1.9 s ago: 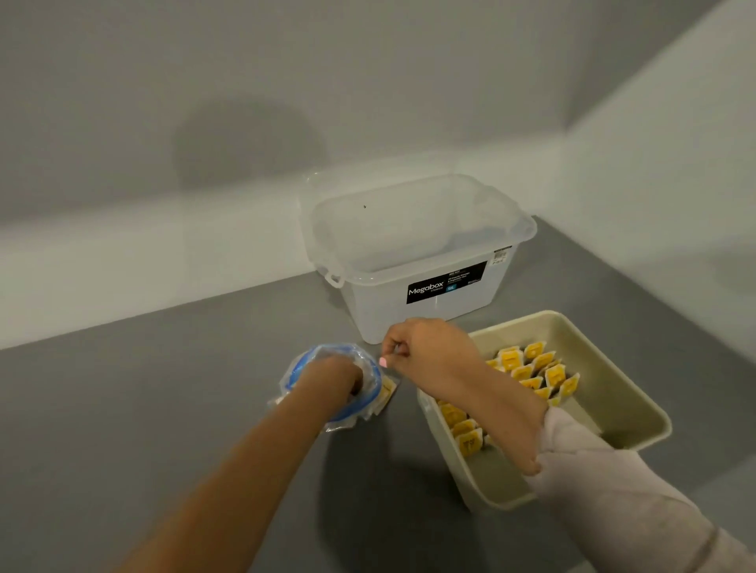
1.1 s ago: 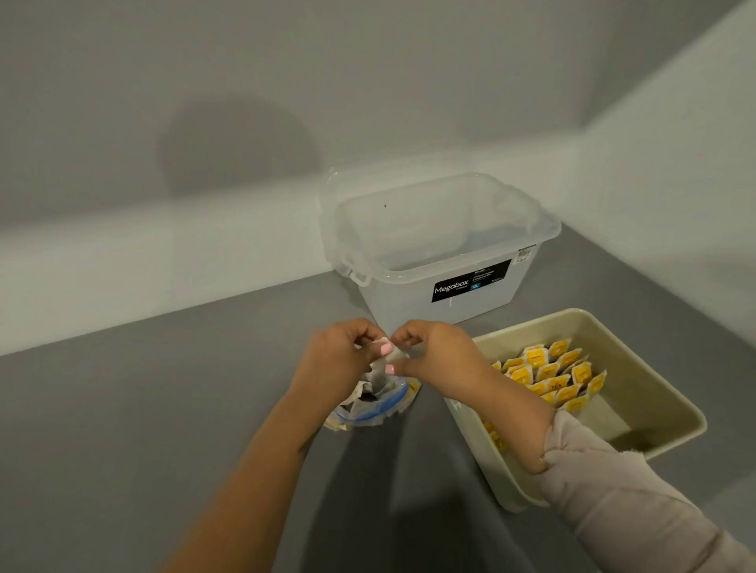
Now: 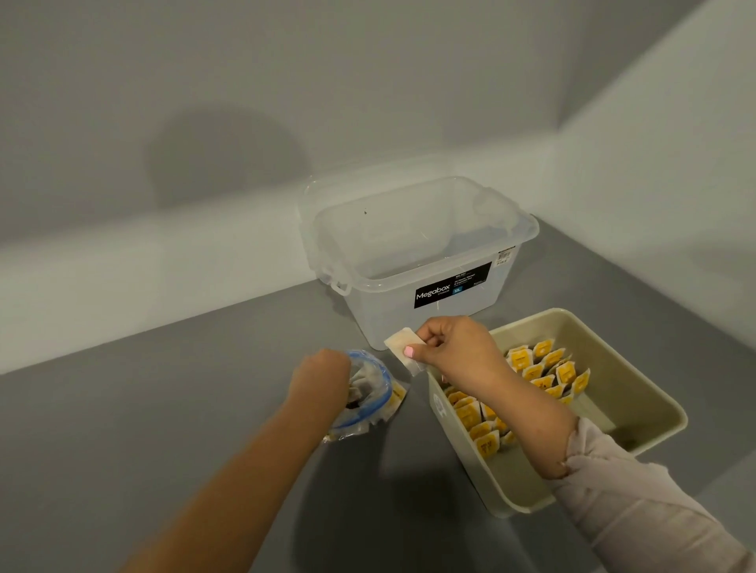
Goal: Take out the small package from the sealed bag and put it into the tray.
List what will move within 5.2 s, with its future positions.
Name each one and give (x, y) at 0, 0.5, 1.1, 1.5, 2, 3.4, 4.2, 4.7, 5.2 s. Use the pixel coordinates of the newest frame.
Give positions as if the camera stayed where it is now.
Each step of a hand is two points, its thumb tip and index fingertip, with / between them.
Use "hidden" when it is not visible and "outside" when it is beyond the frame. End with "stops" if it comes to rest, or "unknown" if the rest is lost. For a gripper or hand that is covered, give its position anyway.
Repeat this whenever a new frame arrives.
tea bag with yellow tag: (405, 348) (392, 343) (431, 319) (493, 303) (573, 319) (585, 393) (588, 386) hidden hidden
tea bag with yellow tag: hidden (342, 363) (406, 350) (471, 345) (547, 353) (505, 387) (529, 385) (575, 383) (600, 400)
left hand: (332, 381)/(330, 374) (332, 345)/(344, 346) (394, 323)/(407, 323) (471, 318)/(494, 301) (552, 322)/(582, 318) (506, 370)/(511, 354) (542, 373)/(536, 353) (585, 370)/(588, 362) (594, 399)/(586, 386)
right hand: (403, 345)/(412, 348) (390, 341)/(405, 342) (415, 325)/(439, 330) (480, 307)/(495, 323) (559, 317)/(565, 296) (589, 379)/(583, 379) (585, 391)/(573, 365) (598, 368)/(579, 361) (620, 374)/(607, 380)

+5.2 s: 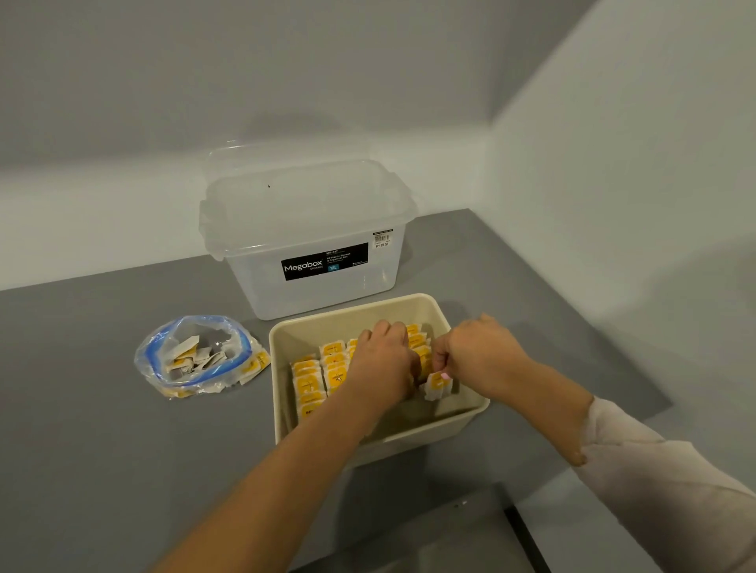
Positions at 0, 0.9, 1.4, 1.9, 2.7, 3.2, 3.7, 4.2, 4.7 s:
tea bag with yellow tag: (438, 384) (435, 394) stops
left hand: (422, 380)/(423, 368) (427, 366)/(420, 362) (426, 366)/(420, 363) (426, 373)/(426, 362) (420, 376)/(423, 356) (419, 375)/(418, 358) (279, 320)/(292, 305) (159, 332)/(182, 324) (163, 350)/(189, 323)
right hand: (444, 358)/(434, 363) (437, 370)/(436, 372) (434, 369)/(440, 371) (442, 370)/(438, 370) (434, 370)/(434, 366) (435, 374)/(431, 369) (331, 324)/(325, 323) (199, 326)/(197, 330) (202, 344)/(202, 345)

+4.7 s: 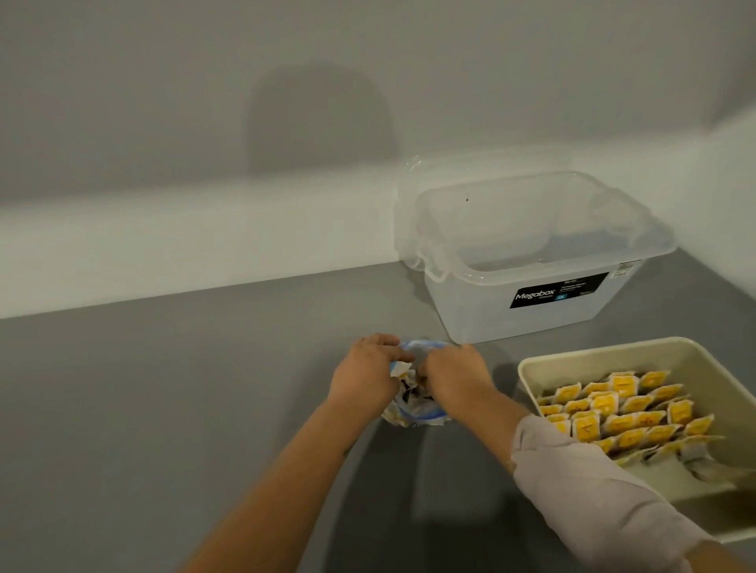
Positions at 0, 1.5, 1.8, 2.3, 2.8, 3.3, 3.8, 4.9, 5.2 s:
tea bag with yellow tag: hidden (402, 344) (395, 327) (429, 324) (500, 308) (596, 340) (637, 367) (645, 390) (666, 401)
tea bag with yellow tag: hidden hidden (428, 362) (462, 306) (510, 327) (617, 374) (704, 429) (679, 457) (674, 457)
left hand: (392, 375)/(413, 348) (399, 337)/(389, 352) (389, 326)/(385, 342) (423, 323)/(428, 340) (506, 313)/(511, 327) (614, 354)/(602, 358) (646, 370)/(649, 371) (659, 394)/(645, 382) (678, 406)/(661, 396)
right hand: (422, 370)/(422, 372) (422, 382)/(426, 377) (433, 352)/(426, 348) (472, 312)/(473, 300) (523, 364)/(511, 345) (618, 342)/(643, 313) (705, 413)/(702, 407) (685, 445)/(676, 426) (704, 401)/(695, 405)

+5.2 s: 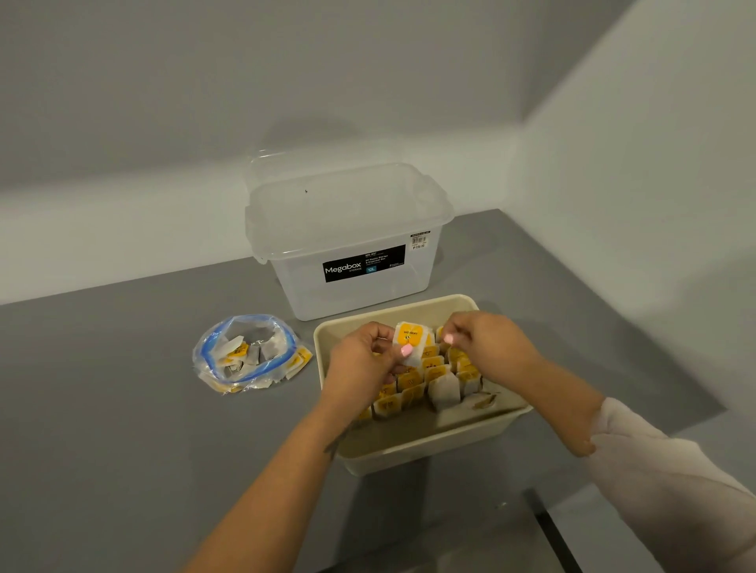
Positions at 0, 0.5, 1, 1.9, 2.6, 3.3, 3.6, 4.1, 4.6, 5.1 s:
tea bag with yellow tag: (410, 341) (430, 357) (451, 404) stops
tea bag with yellow tag: hidden hidden hidden hidden hidden hidden hidden (250, 352) (229, 292) (221, 306)
left hand: (409, 342)/(402, 337) (435, 362)/(423, 360) (398, 353)/(388, 331) (398, 348)/(392, 329) (255, 326)/(265, 308) (208, 340)/(216, 314) (215, 330)/(221, 316) (215, 326)/(222, 313) (224, 291)/(228, 304) (218, 302)/(215, 311)
right hand: (447, 340)/(442, 344) (429, 350)/(429, 346) (452, 391)/(449, 389) (451, 383)/(447, 379) (323, 338)/(330, 335) (265, 361)/(282, 354) (246, 375)/(267, 364) (247, 350)/(260, 331) (222, 311)/(231, 301) (259, 357)/(269, 346)

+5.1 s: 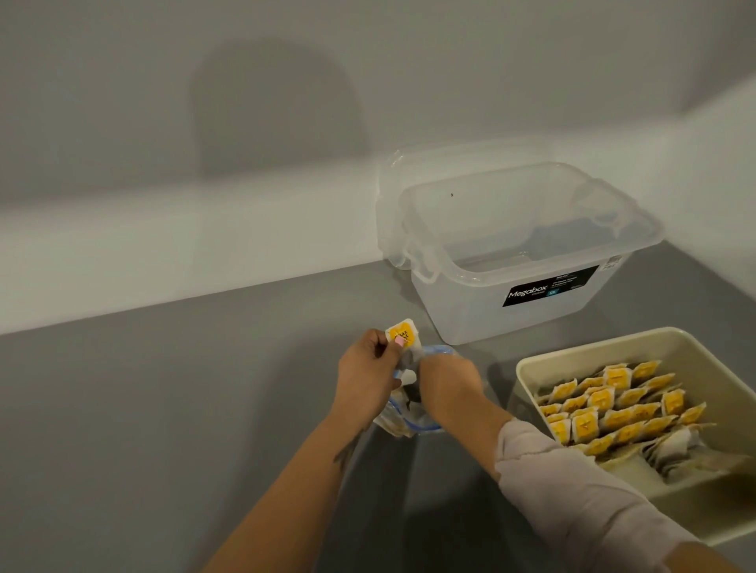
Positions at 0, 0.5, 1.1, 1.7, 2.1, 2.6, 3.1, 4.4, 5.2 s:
tea bag with yellow tag: (403, 338) (397, 333) (415, 331) (455, 327) (534, 331) (648, 372) (607, 383) (612, 389) (683, 419)
tea bag with yellow tag: hidden (407, 369) (443, 333) (489, 341) (592, 348) (750, 408) (744, 462) (684, 475) (701, 481)
left hand: (397, 333)/(398, 344) (390, 328)/(392, 344) (412, 341)/(431, 334) (472, 337)/(456, 323) (554, 341)/(540, 325) (680, 397)/(640, 358) (616, 386)/(600, 370) (623, 392)/(606, 376) (682, 432)/(656, 390)
right hand: (426, 392)/(427, 377) (416, 362)/(418, 364) (460, 335)/(450, 305) (471, 351)/(492, 332) (560, 354)/(577, 350) (689, 366)/(696, 366) (687, 433)/(688, 429) (654, 457)/(645, 439) (683, 403)/(681, 400)

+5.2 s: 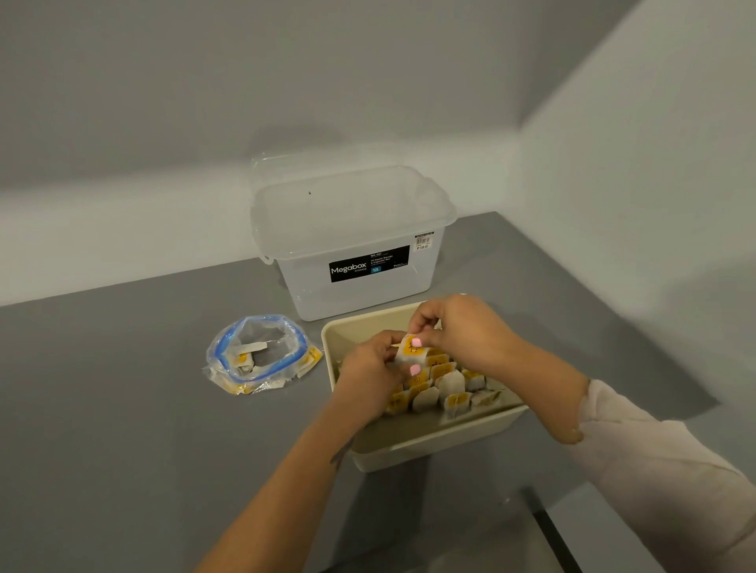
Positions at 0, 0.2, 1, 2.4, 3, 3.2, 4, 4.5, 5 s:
clear zip bag with blue seal: (260, 354) (260, 354) (260, 354) (260, 354) (249, 350) (258, 348) (243, 355) stops
tea bag with yellow tag: (411, 351) (423, 350) (428, 409) hidden (413, 400) stops
tea bag with yellow tag: hidden hidden hidden hidden hidden hidden (236, 303) (215, 310) (217, 318)
left hand: (420, 364)/(412, 335) (409, 376)/(406, 337) (366, 350)/(370, 330) (223, 320)/(234, 300) (240, 340)/(253, 317) (236, 345)/(255, 317) (227, 290)/(240, 290) (214, 308)/(218, 305) (219, 317)/(220, 312)
right hand: (409, 338)/(407, 335) (423, 355)/(419, 350) (425, 399)/(424, 396) (276, 339)/(278, 334) (252, 358)/(265, 347) (258, 354)/(265, 356) (248, 301)/(229, 287) (256, 336)/(257, 336) (250, 349)/(253, 352)

